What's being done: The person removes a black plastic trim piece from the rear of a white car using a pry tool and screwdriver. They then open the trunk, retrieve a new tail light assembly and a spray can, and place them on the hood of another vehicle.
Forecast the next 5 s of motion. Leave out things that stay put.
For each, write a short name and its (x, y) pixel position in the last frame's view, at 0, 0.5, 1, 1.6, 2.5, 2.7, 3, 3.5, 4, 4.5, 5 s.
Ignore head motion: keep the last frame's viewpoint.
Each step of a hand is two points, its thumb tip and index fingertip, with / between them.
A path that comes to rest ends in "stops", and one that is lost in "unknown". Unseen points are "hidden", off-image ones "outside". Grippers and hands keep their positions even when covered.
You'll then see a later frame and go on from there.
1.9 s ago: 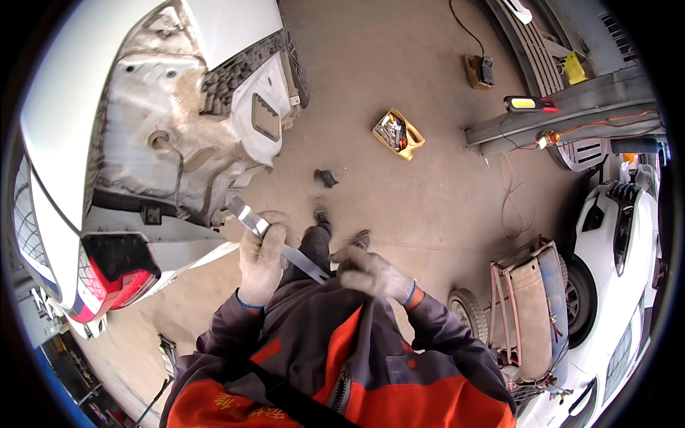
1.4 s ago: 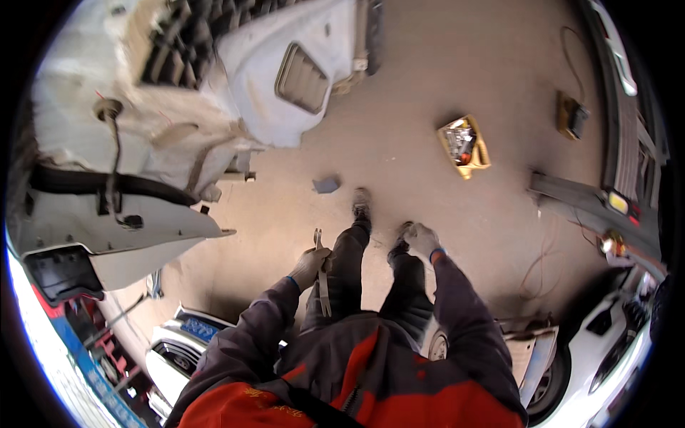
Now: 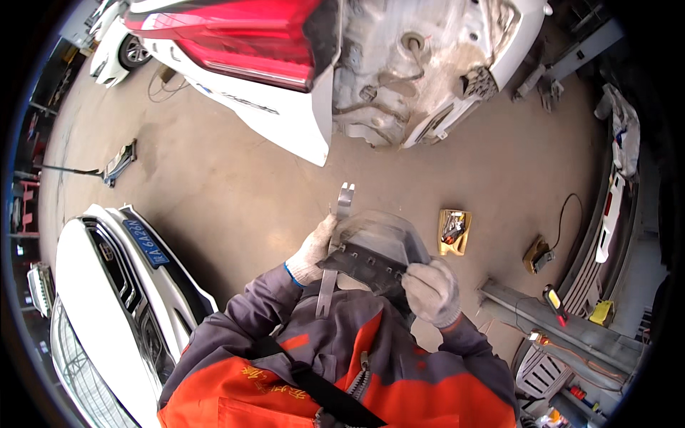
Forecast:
flat metal pry tool: (334, 244) (419, 297) (447, 345) (419, 338) (308, 257) (317, 220) (323, 156) (311, 119) (351, 122) (338, 125) (329, 134)
black plastic trim cover: (375, 255) (471, 311) (490, 333) (497, 348) (362, 209) (368, 154) (357, 89) (330, 57) (384, 73) (385, 77) (372, 77)
small blue-handled screwdriver: hidden hidden (435, 332) (407, 313) hidden hidden hidden hidden (348, 84) hidden hidden
left hand: (330, 212)/(360, 218) (421, 295)/(435, 252) (470, 346)/(467, 294) (425, 320)/(431, 314) (333, 251)/(328, 257) (337, 203)/(338, 210) (341, 138)/(342, 140) (319, 92)/(311, 93) (357, 112)/(351, 90) (354, 117)/(345, 94) (350, 119)/(342, 113)
right hand: (406, 288)/(404, 278) (495, 323)/(499, 322) (516, 333)/(523, 339) (483, 345)/(513, 296) (351, 182)/(371, 135) (375, 138)/(375, 89) (390, 83)/(377, 45) (365, 54)/(354, 11) (401, 56)/(390, 13) (398, 68)/(392, 20) (399, 68)/(376, 34)

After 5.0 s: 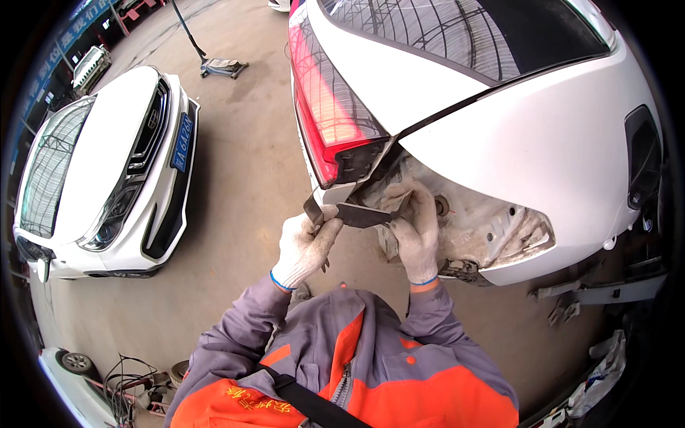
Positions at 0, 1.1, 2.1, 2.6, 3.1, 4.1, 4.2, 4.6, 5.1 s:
flat metal pry tool: (317, 223) (318, 238) (259, 283) (189, 230) (182, 216) (188, 95) (184, 83) (159, 97) (170, 75)
black plastic trim cover: (371, 211) (388, 251) (190, 245) (105, 177) (124, 137) (164, 35) (163, 34) (134, 42) (121, 78)
left hand: (336, 225)/(337, 216) (336, 233)/(340, 231) (270, 275)/(272, 281) (198, 222)/(197, 231) (190, 203)/(188, 206) (190, 86)/(197, 89) (185, 74)/(192, 76) (155, 95)/(161, 95) (163, 77)/(166, 80)
right hand: (393, 220)/(404, 182) (414, 208)/(399, 188) (312, 237)/(308, 226) (220, 218)/(214, 212) (266, 212)/(262, 209) (214, 68)/(210, 70) (210, 61)/(207, 63) (160, 71)/(155, 75) (125, 95)/(125, 97)

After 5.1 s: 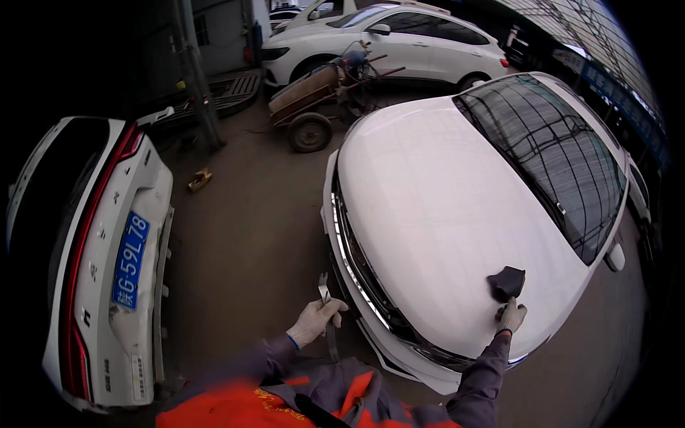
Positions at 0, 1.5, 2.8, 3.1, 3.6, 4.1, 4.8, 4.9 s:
flat metal pry tool: (327, 316) (145, 426) (118, 407) (129, 409) (127, 406) (124, 409) stops
black plastic trim cover: (506, 284) hidden outside stops
small blue-handled screwdriver: hidden outside (112, 415) (111, 416) (107, 400) (108, 396) stops
left hand: (336, 304)/(343, 311) outside (114, 422)/(116, 415) (112, 422)/(115, 415) (108, 407)/(109, 399) (108, 400)/(110, 396) stops
right hand: (514, 301)/(516, 304) outside/(147, 427) (116, 407)/(119, 408) (122, 404)/(127, 405) (122, 403)/(124, 399) (120, 406)/(123, 406) stops

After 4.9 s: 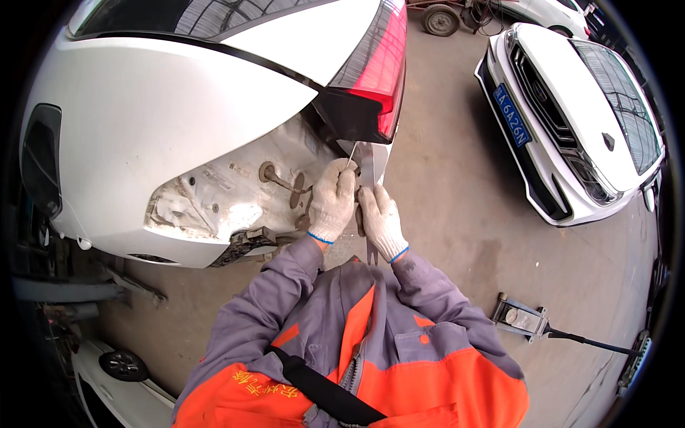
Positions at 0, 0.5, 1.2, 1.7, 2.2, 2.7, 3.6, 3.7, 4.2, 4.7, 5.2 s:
flat metal pry tool: (368, 199) (370, 201) (359, 196) (353, 194) (354, 192) (361, 189) (362, 188) (363, 185) (365, 178) (409, 231) (453, 257)
black plastic trim cover: (349, 116) (349, 116) (349, 116) (349, 116) (349, 116) (349, 116) (349, 117) (350, 114) (337, 136) (369, 203) (425, 231)
small blue-handled screwdriver: (348, 166) (349, 165) (345, 175) (313, 174) (326, 163) (328, 163) (327, 165) (328, 163) (351, 181) (372, 199) (391, 215)
left hand: (348, 172)/(351, 168) (347, 173)/(351, 166) (342, 183)/(341, 179) (321, 167)/(324, 167) (309, 117)/(331, 133) (315, 114)/(338, 130) (319, 118)/(335, 133) (318, 116)/(338, 131) (303, 140)/(337, 147) (341, 189)/(370, 203) (406, 241)/(413, 218)
right hand: (362, 193)/(358, 199) (365, 190)/(359, 201) (351, 191)/(353, 183) (343, 192)/(346, 182) (346, 191)/(344, 187) (352, 181)/(349, 181) (353, 174)/(353, 177) (352, 172)/(352, 172) (356, 183)/(359, 180) (389, 232)/(395, 224) (439, 258)/(441, 262)

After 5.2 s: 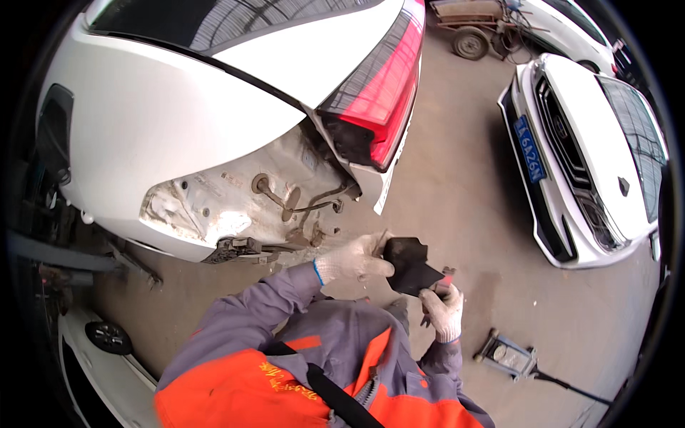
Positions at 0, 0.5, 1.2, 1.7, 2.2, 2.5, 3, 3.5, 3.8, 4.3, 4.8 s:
flat metal pry tool: (438, 294) (531, 258) (552, 146) (504, 62) (586, 128) (627, 195) (626, 203) (604, 160) (579, 126) (562, 144) (429, 218)
black plastic trim cover: (624, 186) (624, 186) (624, 186) (624, 186) (624, 186) (622, 188) (616, 209) (623, 177) (582, 133) (556, 195) (454, 274)
black plastic trim cover: (410, 266) (535, 240) (545, 84) (485, 47) (486, 50) (521, 73) (566, 103) (568, 110) (580, 134) (569, 255) (496, 320)
small blue-handled screwdriver: (379, 244) hidden hidden (459, 55) (461, 49) (493, 65) (546, 99) (546, 125) (545, 150) (531, 226) (434, 298)
left hand: (389, 273)/(401, 250) (486, 248)/(497, 245) (521, 105)/(529, 99) (468, 61)/(466, 63) (464, 50)/(463, 52) (502, 70)/(501, 75) (551, 103)/(548, 107) (553, 114)/(550, 114) (563, 138)/(556, 130) (532, 222)/(539, 220) (442, 301)/(438, 289)
right hand: (423, 294)/(425, 298) (525, 252)/(521, 240) (548, 141)/(542, 136) (505, 62)/(499, 61) (582, 119)/(585, 131) (622, 184)/(627, 199) (617, 183)/(621, 188) (602, 137)/(603, 138) (575, 105)/(572, 103) (556, 156)/(549, 155) (439, 248)/(377, 243)

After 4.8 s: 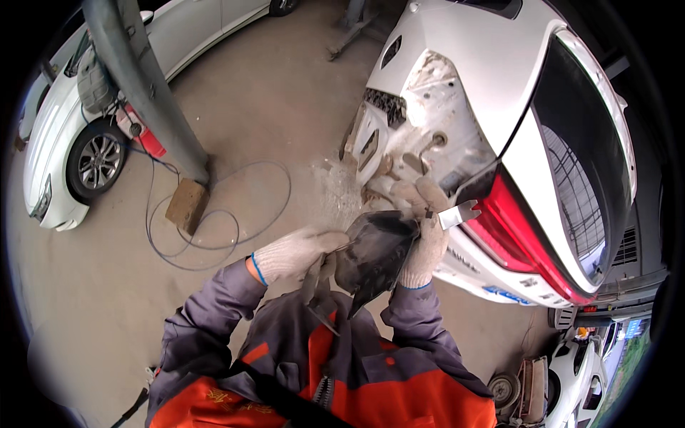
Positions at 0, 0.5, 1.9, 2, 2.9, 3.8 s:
flat metal pry tool: (441, 219) (399, 119) (307, 133) (307, 132) (438, 330) (440, 295)
black plastic trim cover: (375, 255) (335, 139) (310, 137) (305, 133) (275, 155) (217, 286)
black plastic trim cover: (319, 291) (284, 168) (273, 156) (275, 156) (275, 189) (240, 308)
white SUV tailgate: (530, 251) (530, 251) (530, 251) (530, 251) (530, 251) (514, 266)
left hand: (337, 252)/(343, 257) (301, 127)/(300, 145) (303, 140)/(303, 153) (302, 141)/(302, 152) (268, 163)/(269, 173) (214, 295)/(227, 306)
right hand: (427, 215)/(420, 186) (377, 120)/(375, 104) (308, 140)/(324, 126) (307, 138)/(321, 124) (446, 320)/(452, 317) (449, 289)/(454, 285)

